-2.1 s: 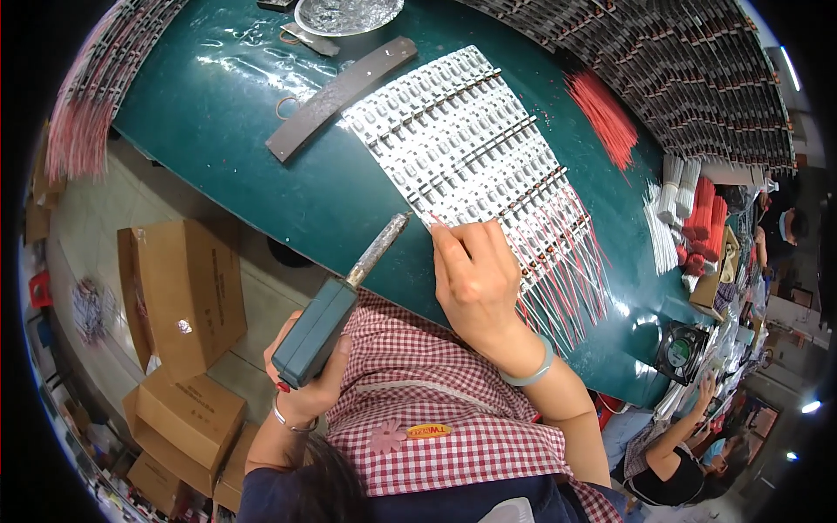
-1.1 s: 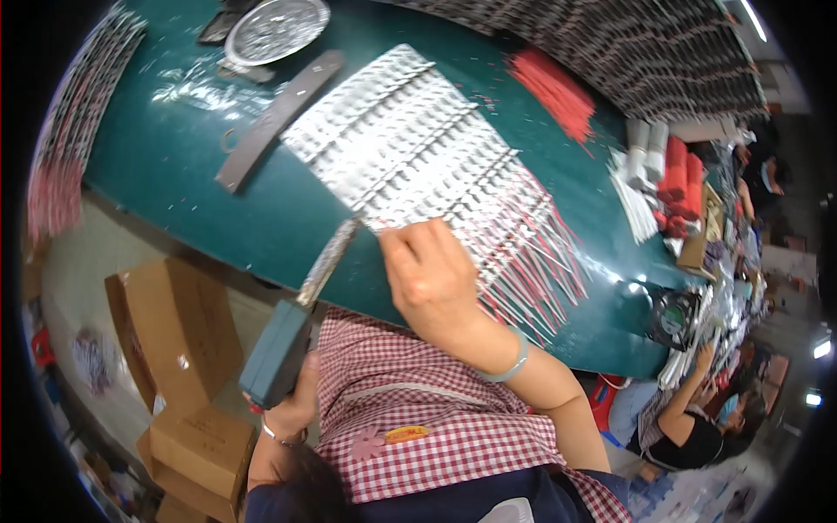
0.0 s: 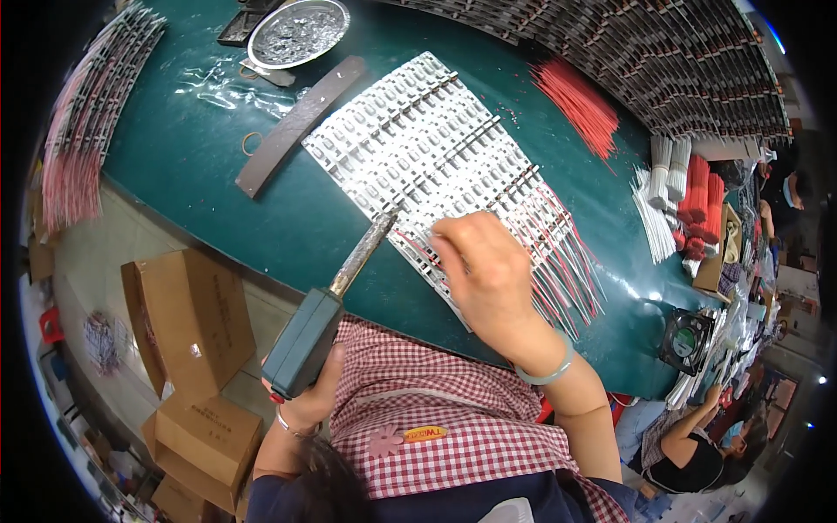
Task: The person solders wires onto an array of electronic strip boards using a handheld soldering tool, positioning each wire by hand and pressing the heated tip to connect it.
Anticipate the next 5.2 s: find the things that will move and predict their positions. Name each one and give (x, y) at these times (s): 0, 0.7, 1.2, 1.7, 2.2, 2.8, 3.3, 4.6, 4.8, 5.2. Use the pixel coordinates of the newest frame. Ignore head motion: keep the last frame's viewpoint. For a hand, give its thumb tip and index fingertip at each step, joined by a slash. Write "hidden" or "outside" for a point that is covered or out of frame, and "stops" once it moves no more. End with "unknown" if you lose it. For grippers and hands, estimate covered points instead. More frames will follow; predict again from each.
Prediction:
teal soldering gun: (314, 324) (327, 325) (302, 327) (278, 301) (279, 280) (319, 283) (320, 292) (365, 351) (367, 354) (374, 352)
bunch of white wires: hidden hidden hidden hidden hidden hidden (664, 225) (507, 285) stops
single red wire: (421, 251) (410, 236) (410, 236) (474, 301) stops
left hand: (331, 349)/(314, 319) (340, 353)/(330, 335) (331, 357)/(318, 334) (318, 334)/(290, 297) (316, 316)/(291, 274) (357, 318)/(331, 279) (364, 329)/(334, 285) (380, 379)/(369, 361) stops
right hand: (444, 239)/(445, 233) (420, 241)/(424, 242) (421, 240)/(425, 241) (429, 274)/(441, 257) (510, 296)/(524, 280) (638, 210)/(642, 209) (666, 222)/(664, 211) (479, 295)/(469, 269) stops

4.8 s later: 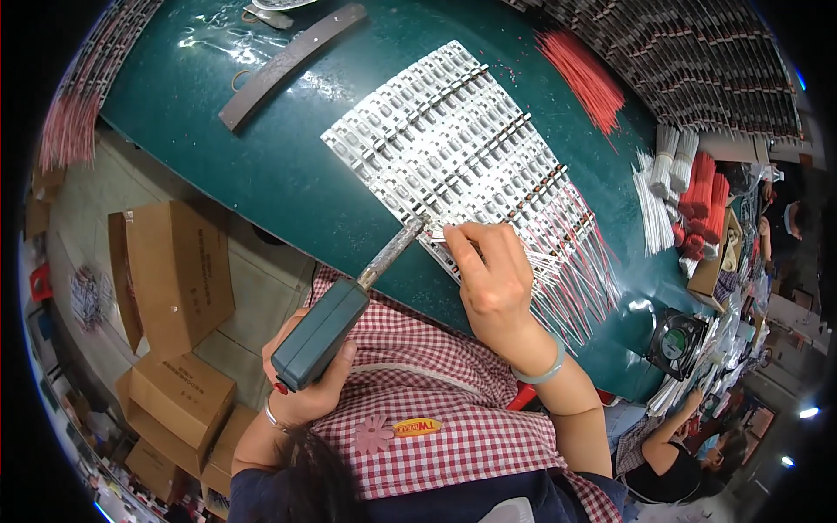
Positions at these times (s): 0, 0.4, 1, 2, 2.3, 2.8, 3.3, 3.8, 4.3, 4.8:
teal soldering gun: (333, 316) (342, 316) (354, 316) (360, 312) (359, 311) (357, 312) (371, 305) (353, 312) (374, 299) (381, 298)
bunch of white wires: (494, 252) (497, 250) (496, 250) (509, 243) (509, 243) (518, 238) (517, 234) (517, 234) (524, 225) (526, 224)
left hand: (347, 348)/(338, 327) (350, 347)/(342, 328) (359, 341)/(349, 325) (364, 335)/(359, 320) (365, 335)/(359, 322) (365, 334)/(362, 317) (372, 331)/(367, 315) (364, 335)/(363, 320) (379, 321)/(376, 304) (380, 324)/(376, 307)
right hand: (462, 259)/(454, 229) (463, 256)/(455, 229) (461, 256)/(455, 227) (471, 252)/(468, 218) (470, 252)/(466, 218) (481, 249)/(480, 214) (477, 247)/(475, 211) (478, 247)/(476, 211) (488, 236)/(488, 200) (486, 237)/(486, 203)

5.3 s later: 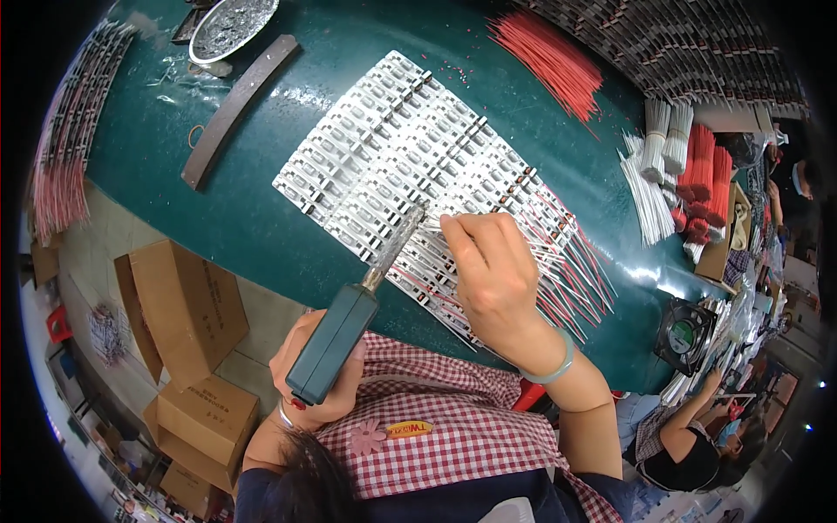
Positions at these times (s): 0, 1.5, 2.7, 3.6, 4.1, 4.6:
teal soldering gun: (344, 323) (359, 306) (363, 302) (357, 295) (373, 289) (356, 297)
bunch of white wires: (500, 237) (508, 221) (507, 218) (518, 213) (515, 207) (515, 208)
left hand: (355, 342)/(349, 327) (367, 327)/(361, 309) (369, 327)/(363, 311) (366, 323)/(361, 303) (376, 316)/(373, 301) (367, 323)/(359, 306)
right hand: (460, 256)/(452, 218) (470, 239)/(465, 201) (468, 239)/(463, 201) (480, 233)/(477, 193) (475, 227)/(471, 190) (475, 229)/(470, 191)

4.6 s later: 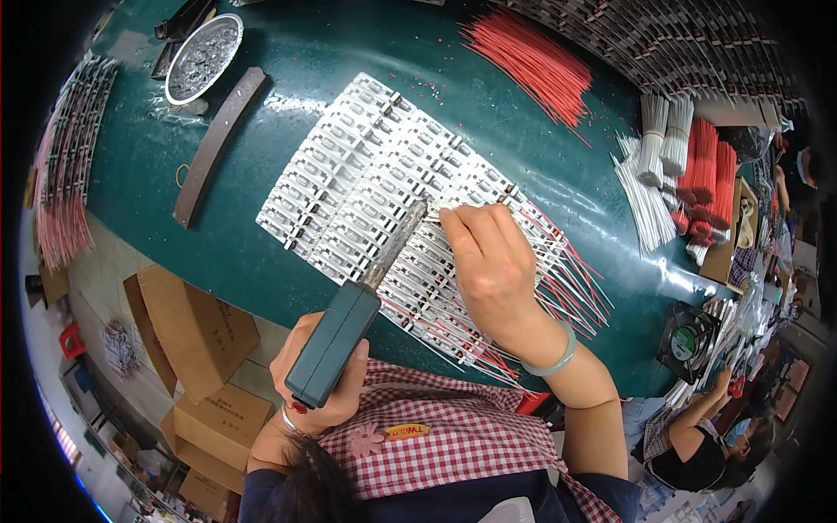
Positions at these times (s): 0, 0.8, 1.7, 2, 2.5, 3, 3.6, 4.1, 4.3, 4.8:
teal soldering gun: (345, 322) (365, 304) (359, 302) (369, 296) (376, 289) (360, 291) (381, 274) (385, 274) (386, 270) (367, 273)
bunch of white wires: (498, 226) (507, 218) (515, 214) (515, 210) (515, 211) (518, 212) (519, 200) stops
left hand: (357, 346)/(348, 331) (369, 329)/(363, 314) (368, 332)/(362, 313) (374, 322)/(372, 304) (379, 322)/(372, 306) (366, 323)/(361, 300) (383, 309)/(376, 285) (385, 310)/(376, 291) (385, 311)/(376, 292) (374, 310)/(367, 288)
right hand: (459, 249)/(450, 212) (465, 239)/(461, 203) (473, 233)/(471, 198) (474, 228)/(469, 193) (471, 229)/(467, 194) (476, 231)/(472, 194) (478, 216)/(473, 180) stops

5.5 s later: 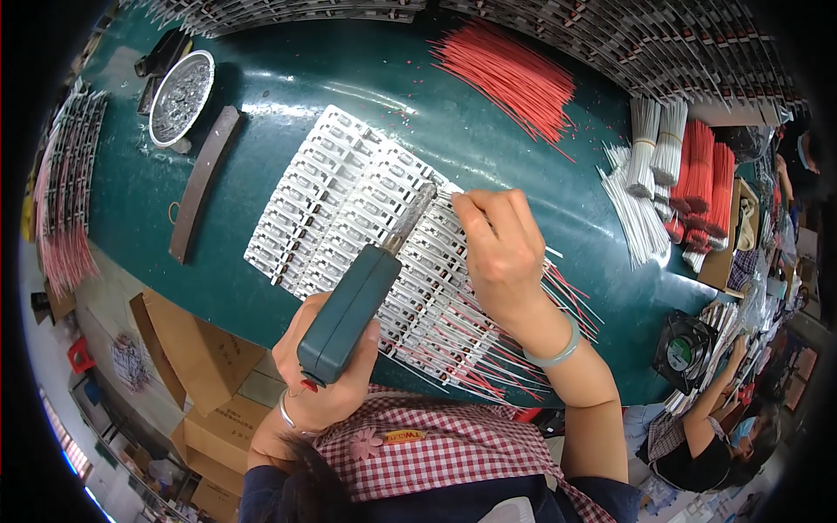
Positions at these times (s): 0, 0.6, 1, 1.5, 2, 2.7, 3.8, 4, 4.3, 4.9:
teal soldering gun: (364, 292) (366, 289) (342, 301) (324, 286) (285, 281) (276, 281) (297, 289) (326, 285) (346, 281) (370, 278)
bunch of red wires: hidden hidden hidden hidden hidden (505, 72) (535, 185) (518, 210) (512, 218) (513, 219)
left hand: (367, 325)/(358, 306) (370, 324)/(362, 311) (361, 334)/(348, 309) (350, 328)/(329, 304) (313, 319)/(289, 289) (299, 315)/(280, 288) (319, 326)/(298, 297) (348, 326)/(330, 300) (365, 325)/(351, 307) (376, 316)/(366, 298)
right hand: (467, 228)/(463, 196) (465, 228)/(462, 198) (465, 224)/(461, 196) (562, 216)/(561, 206) (521, 111)/(521, 88) (499, 71)/(496, 65) (496, 171)/(489, 161) (479, 198)/(475, 187) (473, 209)/(469, 199) (470, 225)/(465, 197)

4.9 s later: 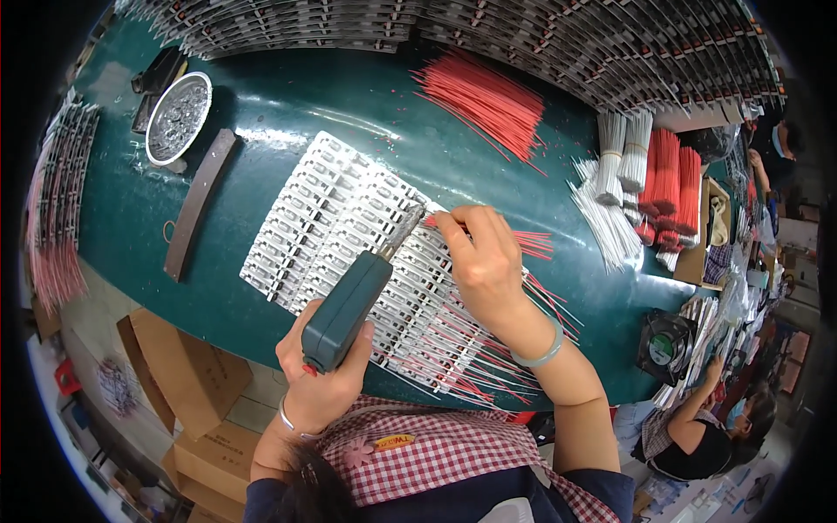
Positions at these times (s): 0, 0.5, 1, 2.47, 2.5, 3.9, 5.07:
teal soldering gun: (360, 292) (225, 324) hidden (319, 274) (317, 273) (363, 281) (347, 297)
bunch of red wires: (489, 233) (485, 232) (451, 207) (504, 213) (508, 210) (486, 229) (481, 236)
left hand: (366, 327)/(357, 310) (256, 334)/(231, 317) (184, 179)/(188, 158) (348, 316)/(328, 278) (348, 316)/(328, 277) (370, 320)/(361, 298) (361, 331)/(348, 307)
right hand: (450, 240)/(445, 215) (442, 241)/(434, 215) (385, 211)/(398, 205) (474, 199)/(466, 185) (477, 194)/(470, 179) (458, 236)/(448, 205) (448, 245)/(443, 215)

